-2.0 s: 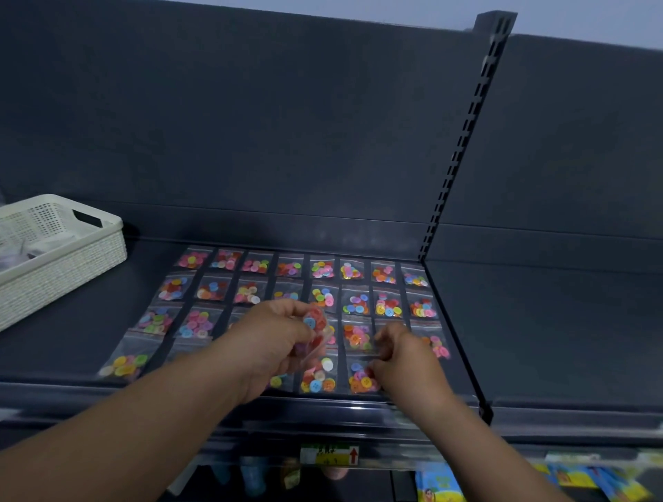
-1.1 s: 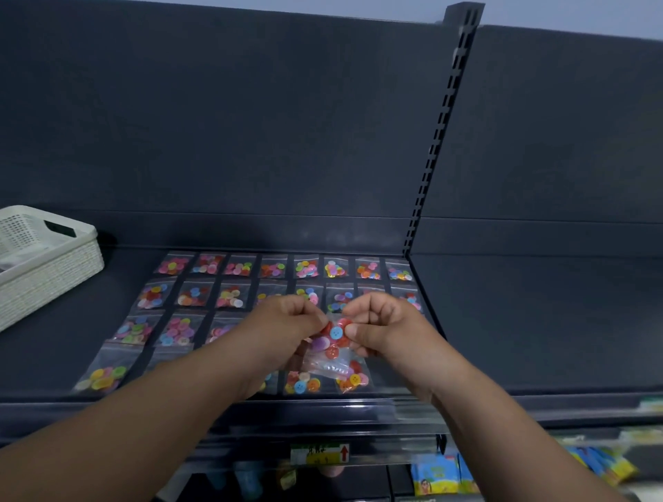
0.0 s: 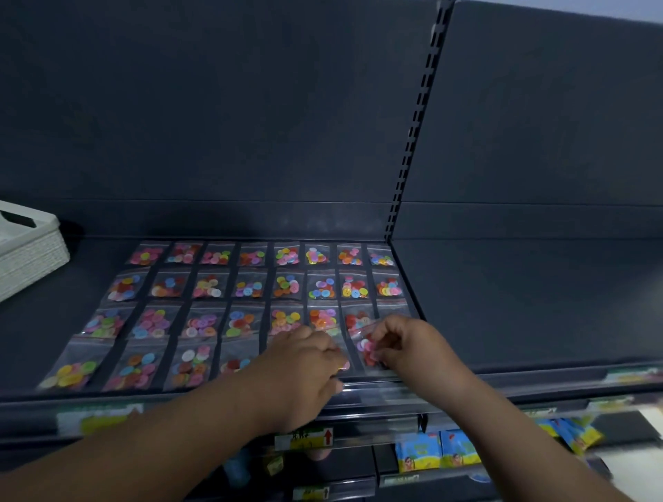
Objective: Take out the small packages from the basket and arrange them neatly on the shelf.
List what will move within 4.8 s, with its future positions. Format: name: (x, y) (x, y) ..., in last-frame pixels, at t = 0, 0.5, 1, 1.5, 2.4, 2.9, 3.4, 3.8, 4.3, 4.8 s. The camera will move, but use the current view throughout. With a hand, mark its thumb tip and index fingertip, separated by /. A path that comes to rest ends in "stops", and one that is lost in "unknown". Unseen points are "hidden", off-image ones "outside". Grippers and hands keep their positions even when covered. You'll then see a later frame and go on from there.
white plastic basket: (27, 248) (27, 248) (27, 248) (27, 248) (27, 248) (27, 248) (27, 248) (27, 248) (27, 248) outside
left hand: (347, 376)/(354, 350) (345, 383)/(349, 352) (346, 387)/(350, 357) (348, 355)/(336, 316) (328, 341)/(325, 300) (234, 299)/(231, 247) outside outside outside outside
right hand: (378, 352)/(373, 350) (384, 346)/(368, 333) (368, 354)/(361, 355) (356, 327)/(342, 316) (356, 344)/(348, 300) (260, 297)/(255, 261) outside outside outside outside

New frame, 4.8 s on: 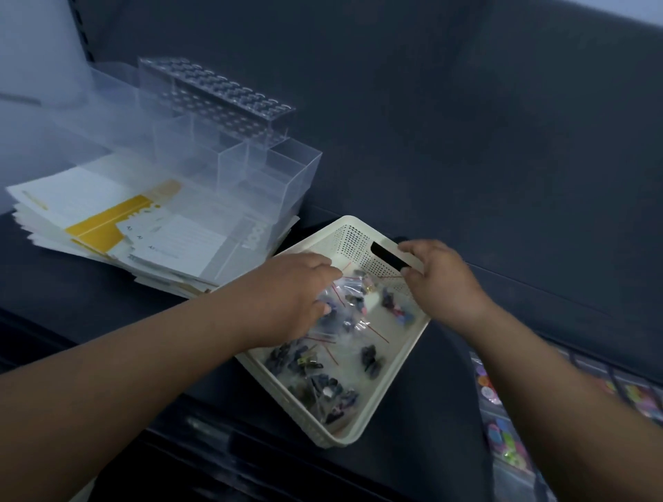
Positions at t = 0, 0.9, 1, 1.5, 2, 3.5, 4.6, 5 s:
white plastic basket: (334, 333) (334, 333) outside stops
bag of multicolored buttons: (397, 308) (398, 300) (410, 274) (447, 262) (658, 380) outside outside outside
left hand: (337, 297)/(351, 261) (384, 301)/(387, 305) (403, 283)/(401, 288) (432, 255)/(452, 270) (609, 343)/(600, 350) outside outside outside
right hand: (405, 266)/(398, 243) (436, 278)/(416, 255) (440, 271)/(424, 248) (434, 273)/(448, 242) (586, 376)/(606, 368) outside outside outside

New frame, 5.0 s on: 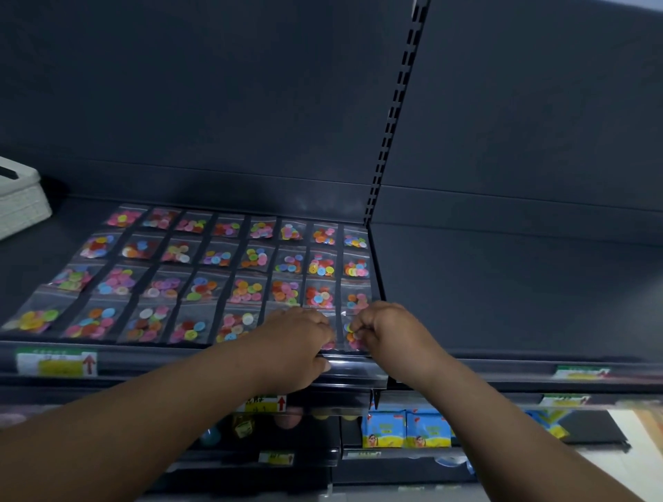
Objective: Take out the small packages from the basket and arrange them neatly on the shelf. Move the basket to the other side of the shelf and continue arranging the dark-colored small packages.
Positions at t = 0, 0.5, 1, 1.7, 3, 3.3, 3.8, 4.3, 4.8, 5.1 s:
white plastic basket: (21, 197) (21, 197) (21, 197) (21, 197) outside outside outside (32, 220) (588, 378) (659, 348)
left hand: (335, 358)/(339, 327) (335, 313)/(333, 295) (343, 319)/(337, 293) (282, 279)/(279, 235) outside outside outside outside/(22, 173) (456, 297)/(480, 299) (547, 287)/(561, 293)
right hand: (368, 327)/(353, 334) (348, 304)/(343, 293) (347, 309)/(345, 301) (331, 283)/(324, 250) outside outside outside (186, 259)/(165, 228) outside/(659, 394) outside

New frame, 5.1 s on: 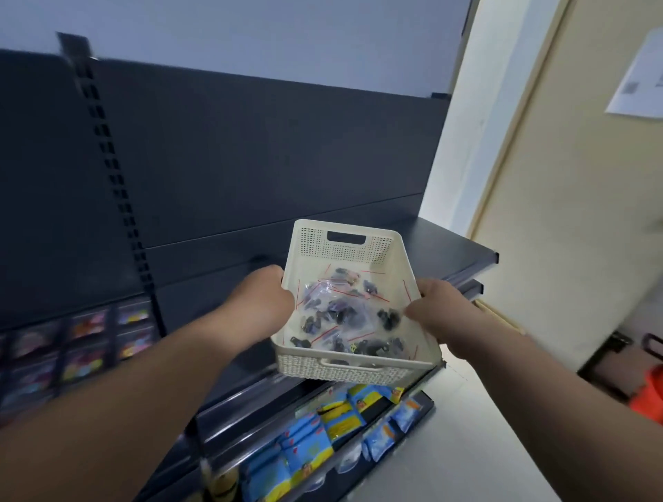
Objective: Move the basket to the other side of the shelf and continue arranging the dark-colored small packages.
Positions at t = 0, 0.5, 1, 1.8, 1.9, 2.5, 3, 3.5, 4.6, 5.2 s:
white plastic basket: (350, 304) (373, 265) (379, 251) (373, 247) stops
small bag of dark pieces with a blue piece: hidden hidden hidden (370, 236) (371, 232) (369, 223) (330, 220) (254, 282) (237, 269) (225, 266)
small bag of dark pieces with a pink piece: hidden hidden hidden hidden hidden hidden (348, 220) (295, 268) (269, 271) (261, 266)
left hand: (277, 293)/(292, 292) (327, 253)/(332, 253) (360, 245)/(362, 243) (359, 233)/(339, 224) (357, 228)/(337, 220) (335, 222)/(325, 216) (327, 227)/(315, 210) (245, 276)/(242, 266) (256, 288)/(240, 271) (249, 291)/(228, 275)
right hand: (416, 313)/(394, 306) (418, 260)/(402, 258) (412, 239)/(399, 239) (366, 242)/(365, 239) (365, 233)/(366, 232) (370, 222)/(366, 225) (330, 216)/(330, 217) (277, 264)/(274, 264) (258, 268)/(257, 263) (261, 267)/(256, 262)

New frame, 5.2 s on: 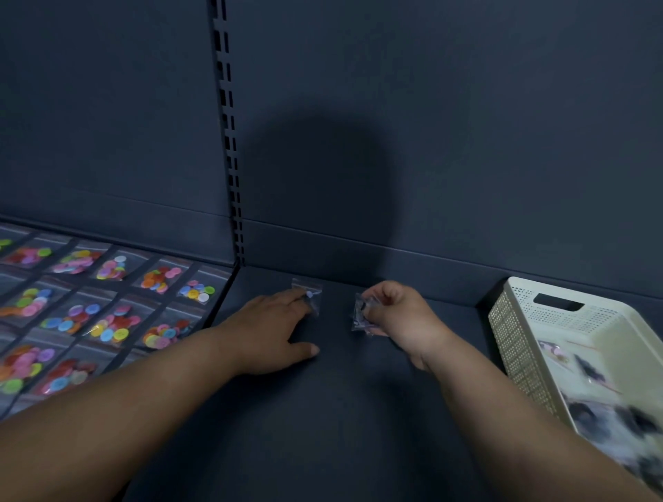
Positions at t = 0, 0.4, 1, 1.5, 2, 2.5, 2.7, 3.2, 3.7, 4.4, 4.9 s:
small bag of dark pieces with a pink piece: (363, 316) (355, 312) (351, 316) (351, 301) (340, 304) (342, 304) stops
small bag of dark pieces: hidden (344, 315) (288, 292) (282, 293) (302, 295) (352, 316) (363, 327) (369, 336) (383, 325) (381, 317) (384, 315)
left hand: (323, 345)/(318, 300) (357, 315)/(349, 307) (286, 291)/(281, 289) (279, 291)/(273, 290) (299, 297)/(296, 293) (345, 325)/(352, 317) (354, 331)/(363, 325) (360, 341)/(361, 329) (350, 343)/(353, 301) (359, 352)/(362, 307) (438, 342)/(440, 285)
right hand: (366, 313)/(361, 304) (348, 301)/(356, 300) (361, 294)/(363, 271) (358, 328)/(334, 300) (358, 330)/(326, 309) (351, 316)/(354, 300) (374, 309)/(371, 311) (381, 330)/(383, 326) (390, 342)/(384, 306) (402, 340)/(377, 301) (503, 295)/(487, 255)

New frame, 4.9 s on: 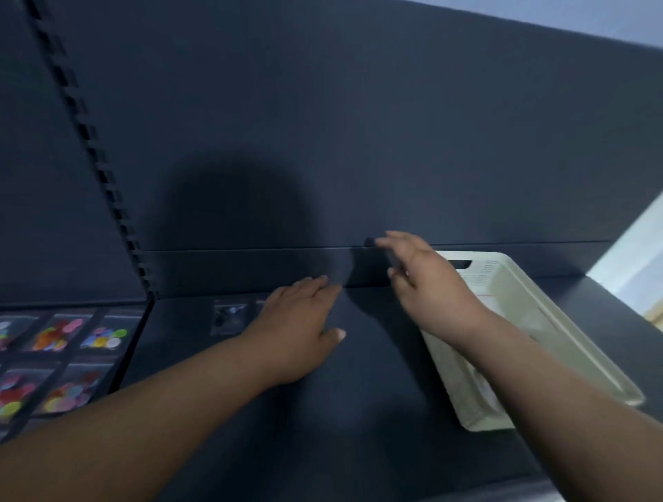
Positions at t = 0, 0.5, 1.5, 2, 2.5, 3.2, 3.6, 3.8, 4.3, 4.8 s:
small bag of dark and silver pieces: hidden (462, 333) (486, 291) (384, 322) (352, 332) (351, 331) (349, 319) (347, 316) stops
small bag of dark pieces: hidden hidden (456, 299) (342, 364) (335, 381) (335, 381) (335, 381) (335, 381) (335, 381) (370, 369)
left hand: (347, 323)/(343, 271) (457, 330)/(469, 321) (480, 279)/(485, 283) (346, 375)/(343, 370) (348, 332)/(339, 340) (327, 344)/(329, 348) (320, 344)/(322, 307) (322, 347)/(321, 317) (321, 343)/(323, 312) (329, 334)/(333, 304)
right hand: (393, 267)/(375, 236) (474, 354)/(459, 306) (480, 287)/(466, 282) (384, 330)/(375, 307) (343, 350)/(353, 329) (369, 322)/(366, 295) (360, 332)/(343, 312) (352, 336)/(339, 310) (349, 327)/(334, 303) (364, 369)/(359, 354)

